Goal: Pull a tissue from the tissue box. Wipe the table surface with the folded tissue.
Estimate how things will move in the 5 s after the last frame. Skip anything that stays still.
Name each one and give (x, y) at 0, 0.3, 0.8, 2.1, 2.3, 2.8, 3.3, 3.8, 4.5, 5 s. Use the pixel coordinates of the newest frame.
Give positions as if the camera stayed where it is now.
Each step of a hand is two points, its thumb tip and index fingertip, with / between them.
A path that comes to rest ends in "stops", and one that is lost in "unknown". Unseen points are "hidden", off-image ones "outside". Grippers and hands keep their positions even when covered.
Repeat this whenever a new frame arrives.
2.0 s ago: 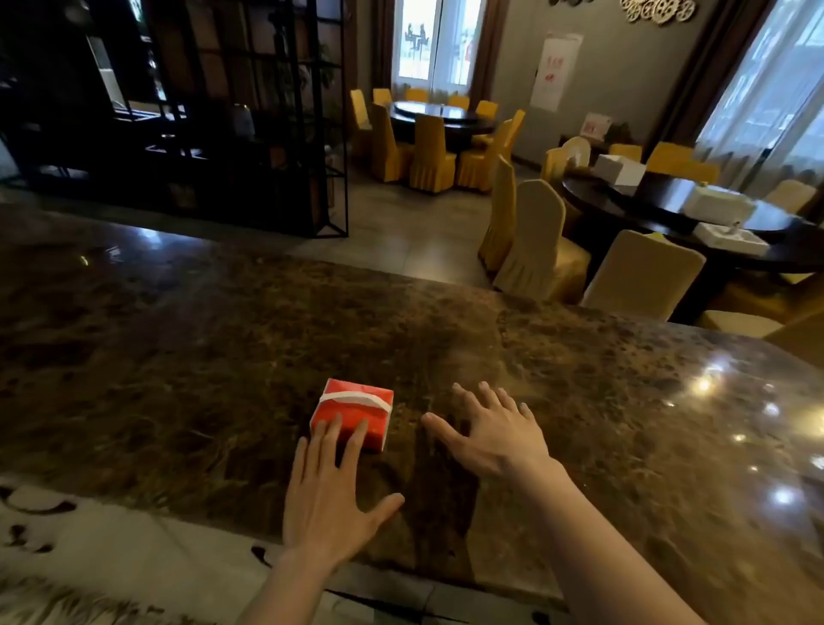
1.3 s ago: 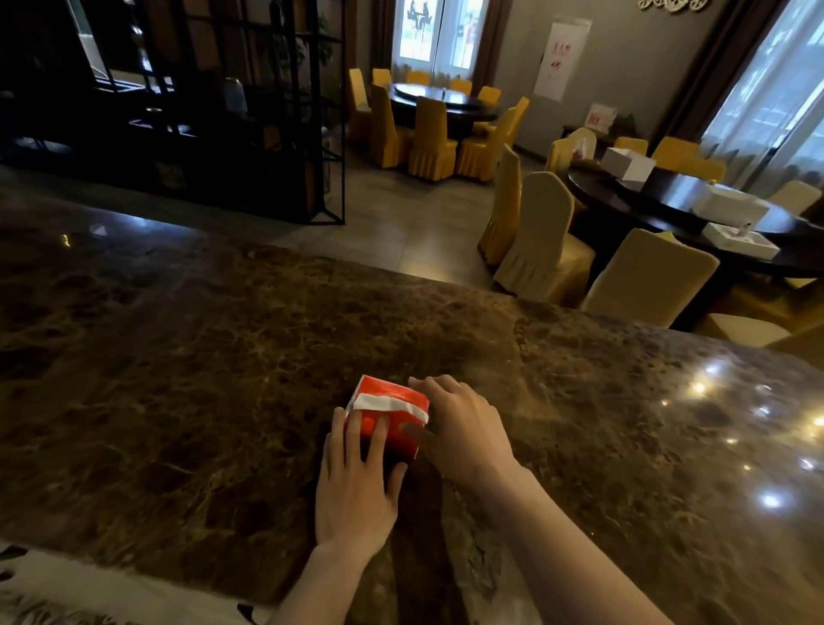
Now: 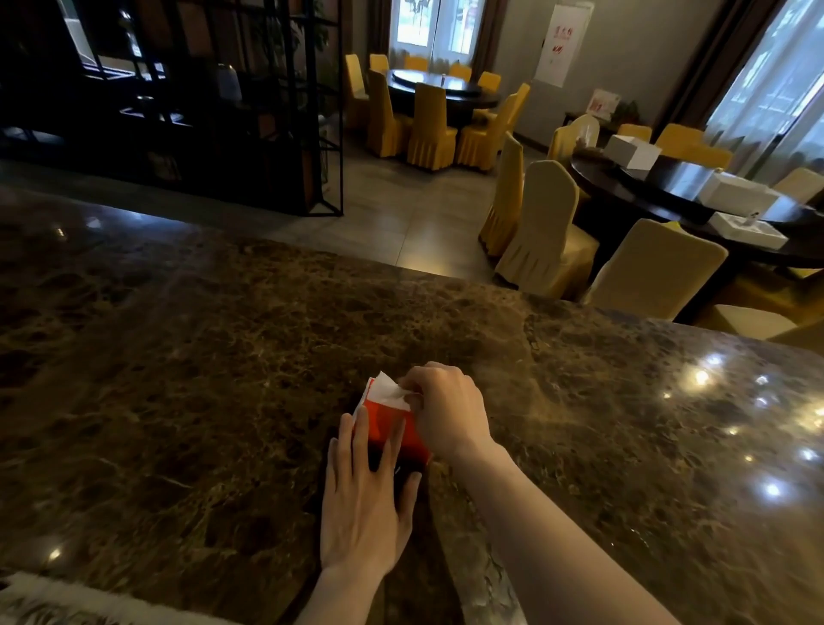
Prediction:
white paper tissue: (389, 392) (395, 390) (449, 354) (691, 563) (668, 558) (652, 539) (681, 512) (623, 523) (632, 493) (703, 510)
left hand: (416, 470)/(388, 424) (423, 473)/(401, 415) (423, 477)/(400, 417) (556, 540)/(517, 465) stops
right hand: (417, 389)/(399, 377) (423, 372)/(407, 366) (499, 326)/(487, 316) (646, 555)/(627, 526) (622, 554)/(626, 502) (623, 559)/(610, 526) (664, 511)/(665, 490) (615, 562)/(588, 509) (605, 536)/(590, 497) (693, 547)/(674, 520)

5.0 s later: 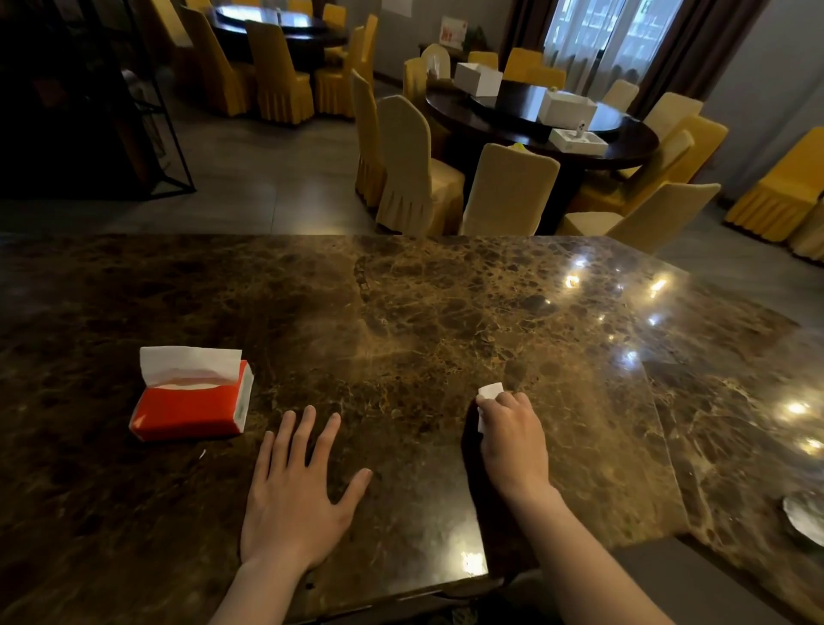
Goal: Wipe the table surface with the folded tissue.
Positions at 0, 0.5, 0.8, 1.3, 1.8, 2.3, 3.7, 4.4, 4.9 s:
white paper tissue: (489, 397) (432, 396) (475, 383) (455, 396) (434, 410) (426, 411) (391, 417) (451, 394) (377, 397)
right hand: (498, 429)/(484, 411) (436, 424)/(420, 417) (479, 411)/(463, 403) (461, 393)/(454, 373) (441, 402)/(436, 401) (432, 417)/(418, 394) (403, 438)/(390, 434) (467, 417)/(450, 404) (388, 415)/(373, 415)

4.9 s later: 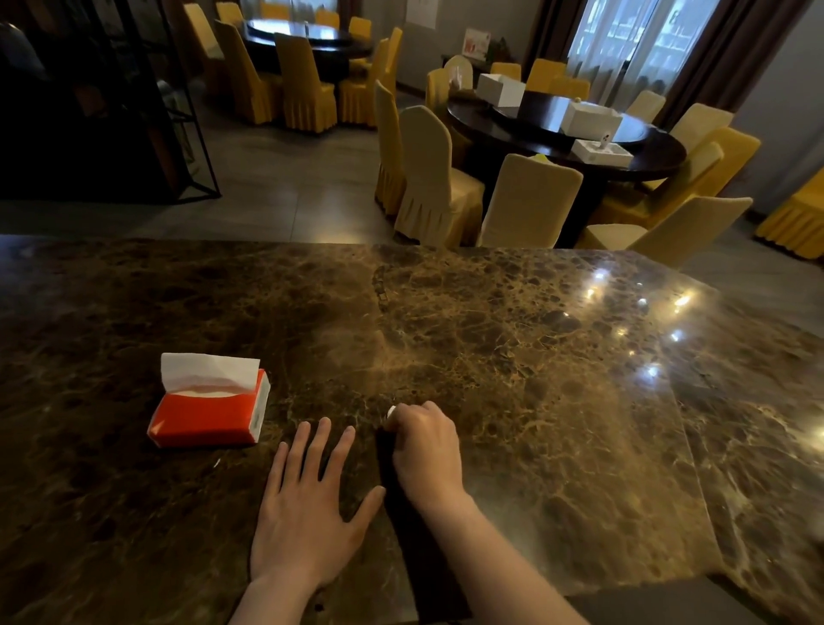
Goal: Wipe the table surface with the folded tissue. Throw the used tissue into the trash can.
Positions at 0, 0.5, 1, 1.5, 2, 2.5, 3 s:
white paper tissue: (393, 411) (409, 420) (426, 429) (442, 433) (421, 514) hidden hidden
right hand: (404, 430)/(388, 430) (392, 426)/(378, 426) (449, 455)/(429, 451) (460, 450)/(440, 443) (432, 522)/(430, 511) outside outside

